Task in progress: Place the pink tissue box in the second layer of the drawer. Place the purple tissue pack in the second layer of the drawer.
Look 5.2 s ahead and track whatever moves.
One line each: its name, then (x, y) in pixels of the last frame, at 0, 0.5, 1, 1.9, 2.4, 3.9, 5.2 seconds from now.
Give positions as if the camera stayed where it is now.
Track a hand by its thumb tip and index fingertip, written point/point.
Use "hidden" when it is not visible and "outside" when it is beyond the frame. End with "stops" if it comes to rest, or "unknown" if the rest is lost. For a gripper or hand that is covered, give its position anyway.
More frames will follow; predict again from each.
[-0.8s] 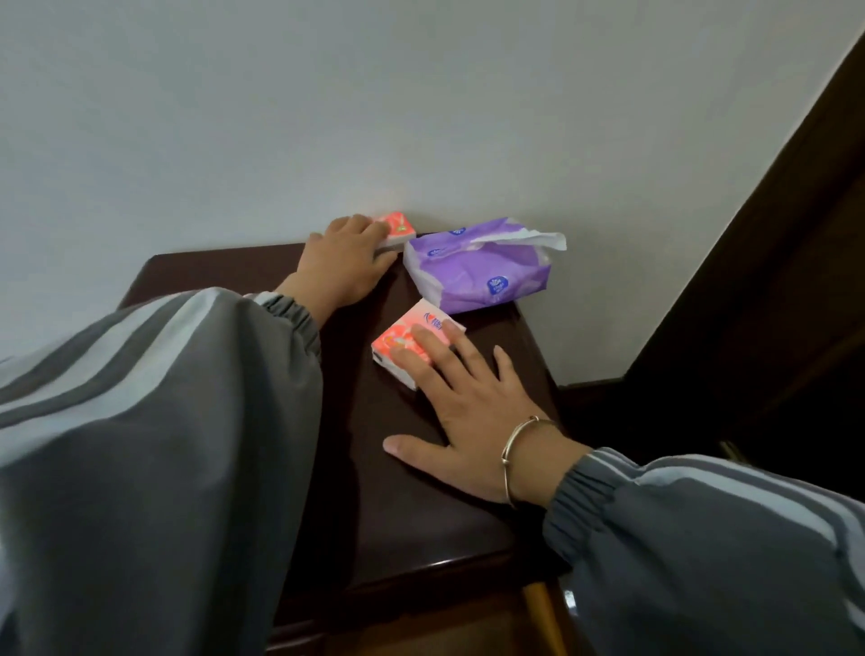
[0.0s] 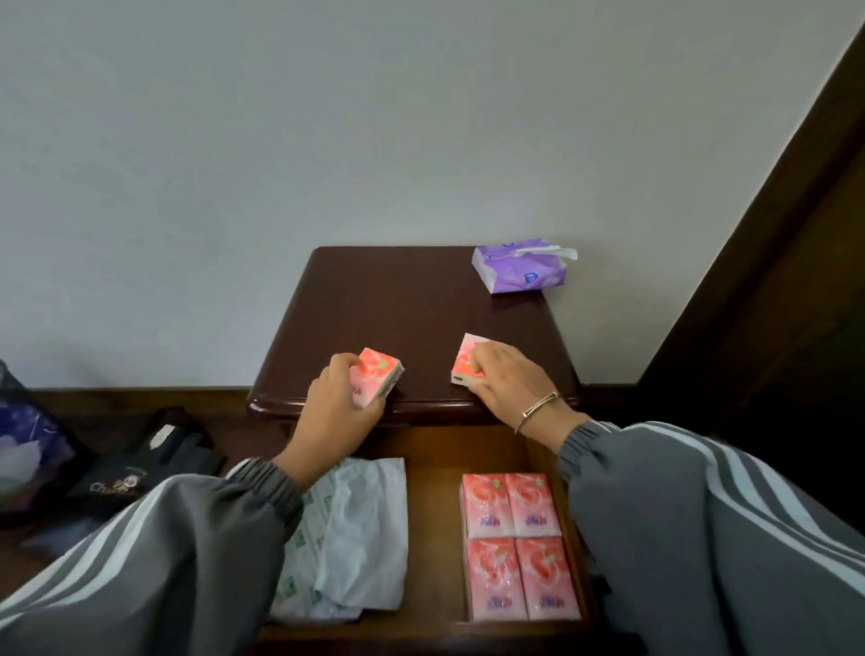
small pink tissue pack: (374, 376) (390, 524) (421, 516) (448, 580) (449, 590) hidden hidden
small pink tissue pack: (473, 361) (531, 423) (568, 460) (538, 481) (448, 517) (444, 566) (444, 566)
purple soft tissue pack: (520, 268) (520, 268) (520, 268) (520, 268) (520, 268) (520, 268) (346, 531)
left hand: (381, 397)/(361, 361) (408, 534)/(379, 499) (413, 523)/(399, 495) (428, 577)/(421, 597) (435, 499)/(443, 495) (416, 335)/(402, 311) (308, 565)/(317, 517)
right hand: (469, 376)/(475, 365) (541, 427)/(536, 400) (589, 463)/(580, 441) (552, 479)/(550, 456) (498, 535)/(476, 491) (503, 300)/(516, 284) (537, 552)/(553, 501)

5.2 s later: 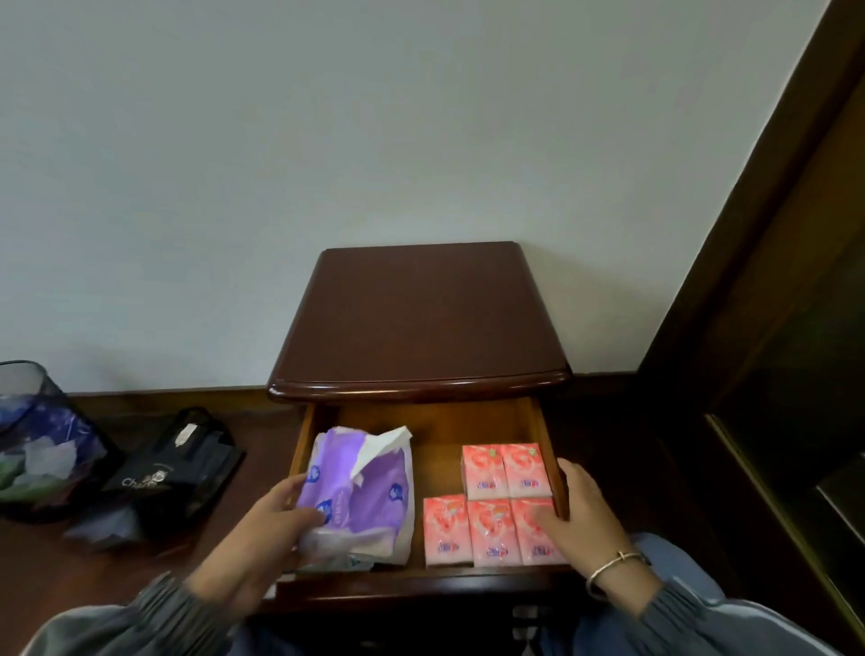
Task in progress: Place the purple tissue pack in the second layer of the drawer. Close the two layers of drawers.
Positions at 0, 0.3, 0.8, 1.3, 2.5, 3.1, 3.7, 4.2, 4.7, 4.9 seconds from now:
purple soft tissue pack: (357, 492) (400, 461) (430, 442) (425, 450) (419, 450) hidden hidden hidden hidden hidden
wooden drawer with pink tissue packs: (426, 494) (426, 494) (426, 494) (426, 494) (427, 486) hidden hidden (419, 405) stops
wooden drawer with green and blue tissue packs: hidden hidden hidden hidden (426, 518) (426, 518) (426, 518) (426, 518) (425, 514) (426, 499)
left hand: (325, 521)/(331, 481) (371, 491)/(376, 462) (408, 456)/(405, 444) (421, 486)/(423, 487) (308, 618)/(315, 471) (342, 415)/(328, 370) (341, 425)/(328, 387) (347, 603)/(361, 612) (288, 579)/(342, 604) (296, 559)/(344, 575)
right hand: (529, 509)/(543, 466) (541, 507)/(564, 461) (533, 507)/(561, 460) (535, 505)/(560, 460) (554, 587)/(548, 444) (522, 419)/(527, 360) (509, 420)/(523, 364) (532, 590)/(523, 639) (556, 556)/(510, 588) (558, 533)/(511, 562)

